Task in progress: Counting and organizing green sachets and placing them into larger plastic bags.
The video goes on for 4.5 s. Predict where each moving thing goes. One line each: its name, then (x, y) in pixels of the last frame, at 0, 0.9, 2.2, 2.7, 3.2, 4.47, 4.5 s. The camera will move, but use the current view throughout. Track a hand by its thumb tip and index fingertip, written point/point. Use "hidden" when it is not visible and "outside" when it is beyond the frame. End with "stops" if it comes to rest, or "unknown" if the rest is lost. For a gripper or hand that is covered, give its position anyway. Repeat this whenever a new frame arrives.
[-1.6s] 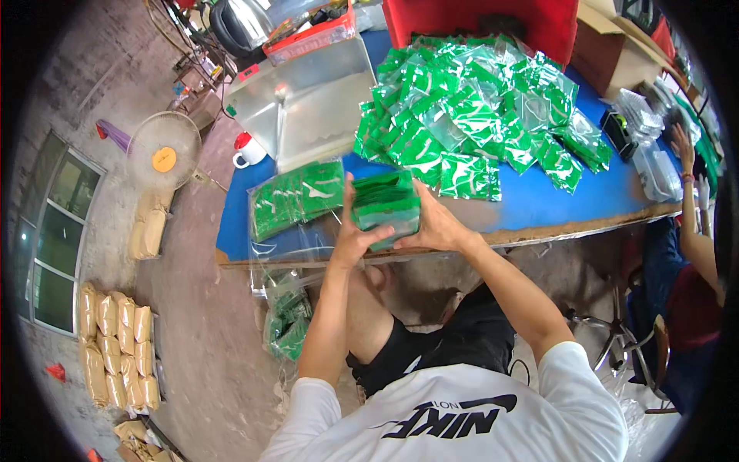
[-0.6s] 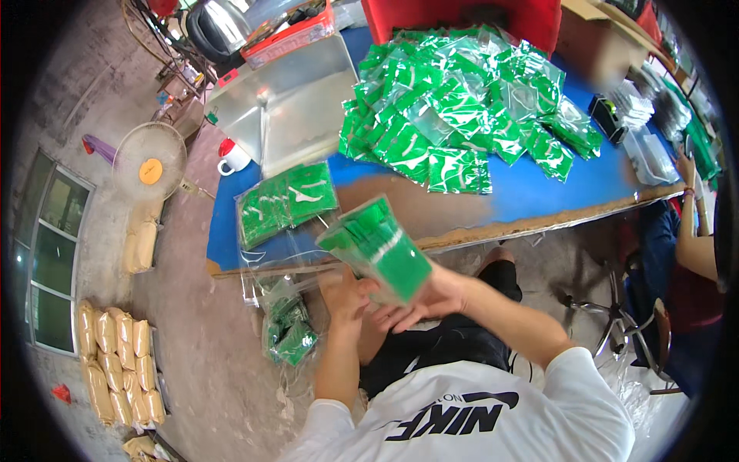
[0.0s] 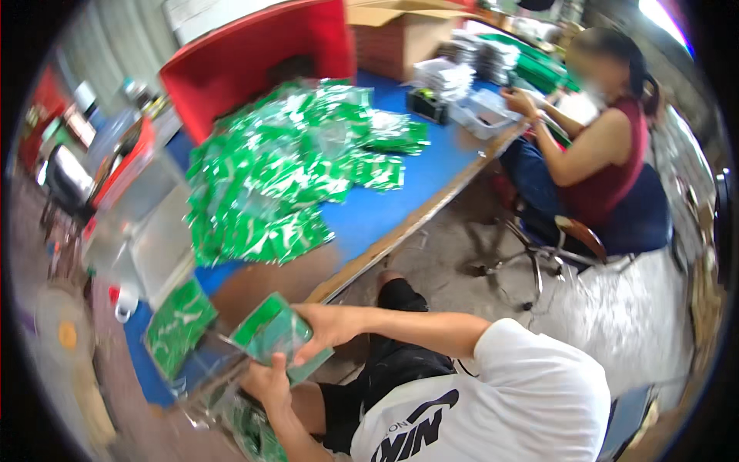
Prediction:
stack of green sachets: (277, 337) (297, 332) (324, 336) (315, 335) (287, 303) hidden hidden
clear plastic bag with green sachets: (188, 337) (188, 337) (188, 337) (190, 334) (209, 330) (203, 348) (201, 349)
left hand: (279, 353)/(266, 338) (304, 355)/(247, 315) (233, 366)/(202, 356) (192, 369)/(189, 371) (254, 323)/(251, 321) (236, 292)/(230, 295) (238, 294)/(231, 296)
right hand: (302, 363)/(277, 320) (318, 348)/(280, 270) (320, 320)/(315, 316) (314, 322)/(307, 314) (280, 287)/(280, 277) (235, 298)/(231, 311) (234, 301)/(231, 313)

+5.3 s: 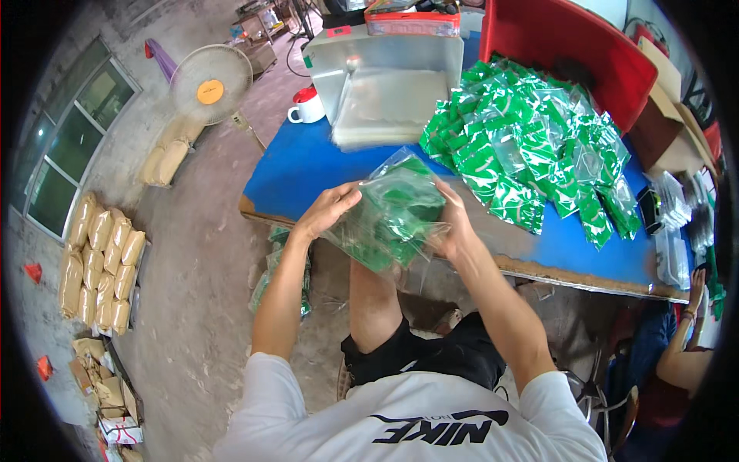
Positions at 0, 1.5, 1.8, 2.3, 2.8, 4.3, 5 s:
stack of green sachets: (406, 206) (413, 195) (424, 196) (426, 194) (424, 188) (434, 196) (434, 189)
clear plastic bag with green sachets: (387, 215) (409, 223) (414, 227) stops
left hand: (363, 194)/(366, 182) (388, 200)/(381, 176) (391, 203)/(384, 177) (392, 199)/(387, 176) (394, 199)/(387, 174) (388, 188)/(386, 171) (401, 179)/(394, 162)
right hand: (433, 180)/(406, 185) (417, 203)/(421, 214) (422, 204)/(426, 218) (453, 201)/(447, 213) (423, 197)/(434, 211) (453, 207)/(449, 219) (458, 199)/(459, 218)

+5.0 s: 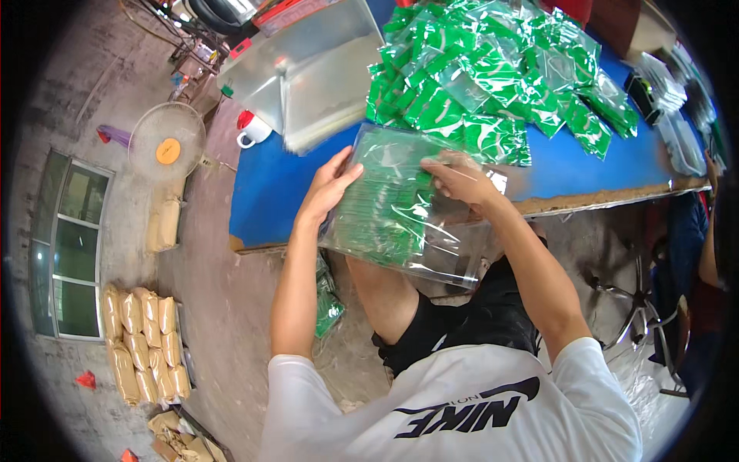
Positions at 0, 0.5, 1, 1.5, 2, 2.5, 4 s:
stack of green sachets: (396, 162) (406, 164) (403, 166) (406, 165) (414, 160) hidden hidden
clear plastic bag with green sachets: (393, 206) (398, 207) (395, 208) (401, 205) (406, 204) (394, 199) (358, 189)
left hand: (359, 166)/(349, 150) (371, 175)/(367, 154) (364, 173)/(363, 156) (367, 178)/(364, 153) (361, 214)/(353, 178) (355, 234)/(342, 195) (311, 169)/(300, 160)
right hand: (424, 162)/(434, 180) (435, 171)/(444, 184) (425, 178)/(435, 192) (425, 157)/(437, 174) (447, 194)/(446, 188) (417, 227)/(418, 228) (383, 204)/(386, 176)

